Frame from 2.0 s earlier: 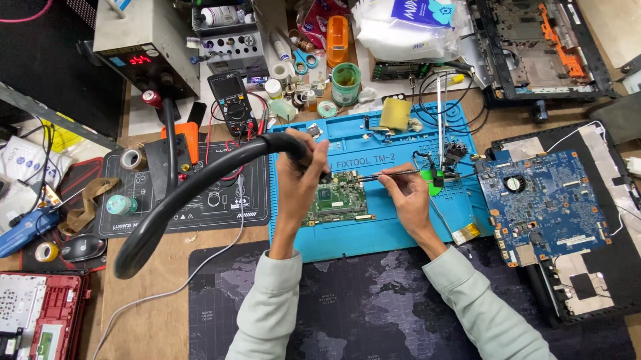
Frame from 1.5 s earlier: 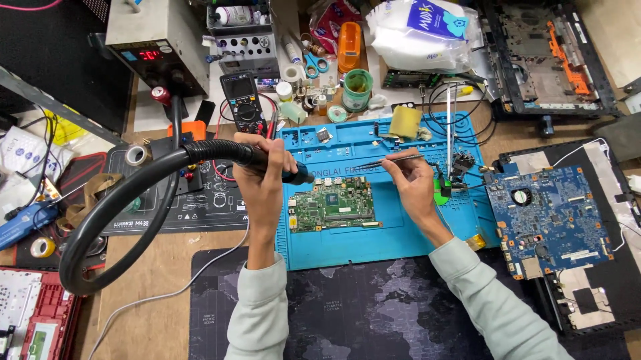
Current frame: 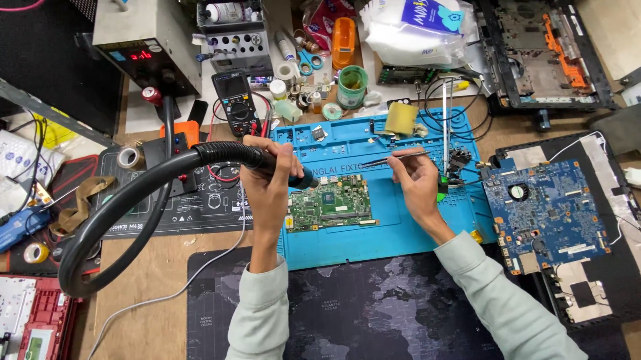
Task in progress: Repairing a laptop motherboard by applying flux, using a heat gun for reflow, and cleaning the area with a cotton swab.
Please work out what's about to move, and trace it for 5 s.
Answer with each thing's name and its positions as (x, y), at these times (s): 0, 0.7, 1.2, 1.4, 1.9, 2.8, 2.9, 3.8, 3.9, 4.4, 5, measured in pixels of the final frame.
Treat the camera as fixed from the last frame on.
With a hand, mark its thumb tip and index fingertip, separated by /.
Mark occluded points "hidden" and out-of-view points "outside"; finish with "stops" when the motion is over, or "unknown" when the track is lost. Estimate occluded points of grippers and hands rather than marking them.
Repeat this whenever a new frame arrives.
black hot air gun with hose: (273, 165) (338, 159) (335, 157) stops
metal tweezers: (393, 159) (395, 178) (394, 180) (390, 183) stops
left hand: (288, 144)/(281, 155) (364, 151)/(357, 159) (361, 151)/(353, 159) stops
right hand: (391, 158)/(391, 155) (385, 178)/(386, 175) (383, 179)/(383, 178) (378, 185)/(378, 180) stops

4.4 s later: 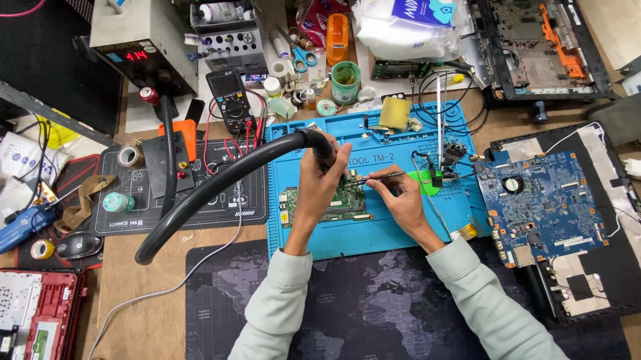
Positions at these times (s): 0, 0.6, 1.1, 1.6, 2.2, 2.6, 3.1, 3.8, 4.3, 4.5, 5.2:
black hot air gun with hose: (324, 149) (320, 149) (322, 148) (325, 147) (325, 150) (321, 148) (322, 151) (287, 154) (266, 152) (265, 151) (316, 146)
metal tweezers: (380, 178) (380, 178) (380, 179) (381, 179) (381, 179) (381, 179) (380, 179) (383, 169) (350, 134) (347, 134) (378, 166)
left hand: (349, 146)/(343, 153) (346, 147)/(340, 154) (347, 146)/(341, 153) (352, 148)/(345, 154) (350, 149)/(345, 158) (347, 147)/(340, 155) (348, 144)/(342, 153) (312, 141)/(307, 150) (292, 135)/(286, 147) (291, 137)/(285, 147) (340, 141)/(335, 148)
right hand: (368, 181)/(369, 175) (369, 181)/(369, 175) (368, 182)/(369, 175) (368, 181)/(369, 176) (368, 182)/(369, 176) (369, 181)/(369, 176) (368, 181)/(368, 176) (372, 170)/(373, 166) (344, 134)/(346, 131) (339, 133)/(342, 130) (370, 170)/(370, 160)

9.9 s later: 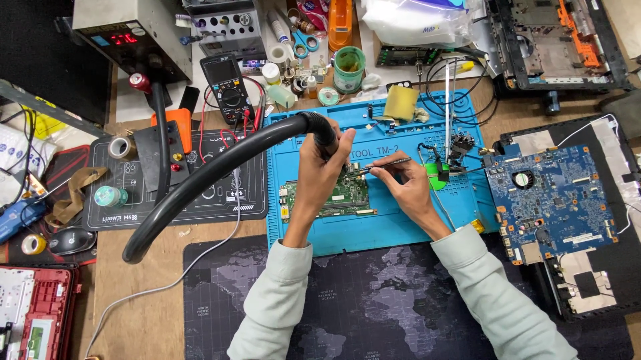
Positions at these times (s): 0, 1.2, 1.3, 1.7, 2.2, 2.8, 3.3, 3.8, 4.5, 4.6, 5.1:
black hot air gun with hose: (324, 136) (324, 136) (324, 136) (324, 136) (324, 136) (284, 156) (252, 186) (237, 198) (154, 188) (114, 189) outside
metal tweezers: (383, 166) (383, 165) (382, 164) (383, 165) (382, 165) (403, 162) (393, 194) stops
left hand: (351, 133)/(345, 142) (351, 134)/(345, 144) (351, 134)/(345, 144) (352, 134)/(345, 144) (352, 134)/(346, 143) (309, 137)/(302, 144) (236, 169)/(254, 162) (253, 211)/(229, 181) (143, 226)/(122, 203) (115, 229)/(85, 208) outside
right hand: (370, 169)/(371, 163) (369, 169)/(371, 162) (369, 168)/(371, 162) (368, 170)/(370, 163) (369, 169)/(370, 163) (404, 157)/(396, 151) (387, 192)/(399, 167) (262, 187)/(246, 192) (158, 192)/(172, 182) (135, 212)/(138, 196) (151, 292)/(138, 285)

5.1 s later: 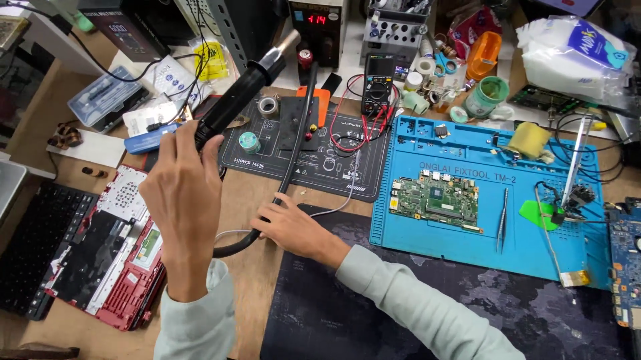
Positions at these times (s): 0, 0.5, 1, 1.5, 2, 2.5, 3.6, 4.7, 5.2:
black hot air gun with hose: (235, 98) (253, 71) (278, 6) (284, 24) (313, 20) stops
white cotton wad: (503, 112) (503, 112) (503, 112) (503, 112) (503, 112) (503, 112) (478, 195) (461, 195) (465, 194)
left hand: (218, 135)/(194, 127) (246, 106)/(235, 116) (270, 45)/(264, 56) (280, 52)/(272, 52) (326, 95)/(307, 70) (431, 151)/(428, 137) (497, 200)/(498, 187) (428, 192)/(420, 179) (432, 198)/(420, 181)
right hand: (259, 236)/(252, 225) (322, 238)/(319, 230) (315, 225)/(307, 201) (317, 220)/(305, 199) (336, 229)/(327, 204) (506, 136)/(498, 130) (515, 197)/(512, 188) (477, 195)/(474, 197) (481, 192)/(477, 193)

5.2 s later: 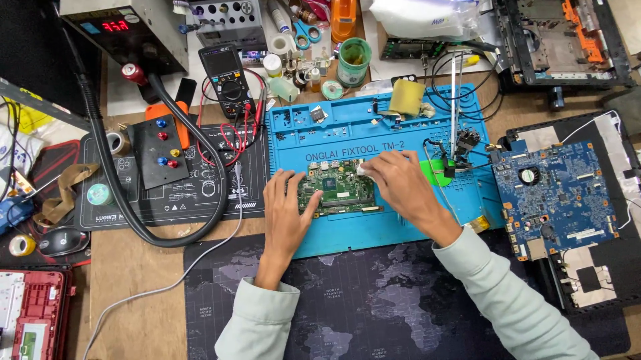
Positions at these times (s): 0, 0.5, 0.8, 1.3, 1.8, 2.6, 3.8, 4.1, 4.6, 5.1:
white cotton wad: (363, 168) (355, 173) (355, 174) (371, 167) (351, 176) (358, 171) (345, 169) (350, 170) (348, 177) (358, 177)
left hand: (319, 191)/(304, 176) (321, 193)/(305, 177) (320, 193)/(305, 178) (328, 198)/(308, 179) (328, 197)/(308, 178) (327, 196)/(308, 178) (329, 199)/(308, 178) (332, 202)/(308, 179) (331, 201)/(308, 179) (334, 205)/(309, 178)
right hand: (366, 170)/(364, 171) (356, 179)/(358, 182) (358, 180)/(358, 184) (371, 167)/(369, 165) (354, 180)/(355, 183) (358, 175)/(357, 176) (349, 171)/(348, 173) (350, 171)/(352, 172) (349, 179)/(353, 183) (357, 177)/(357, 178)

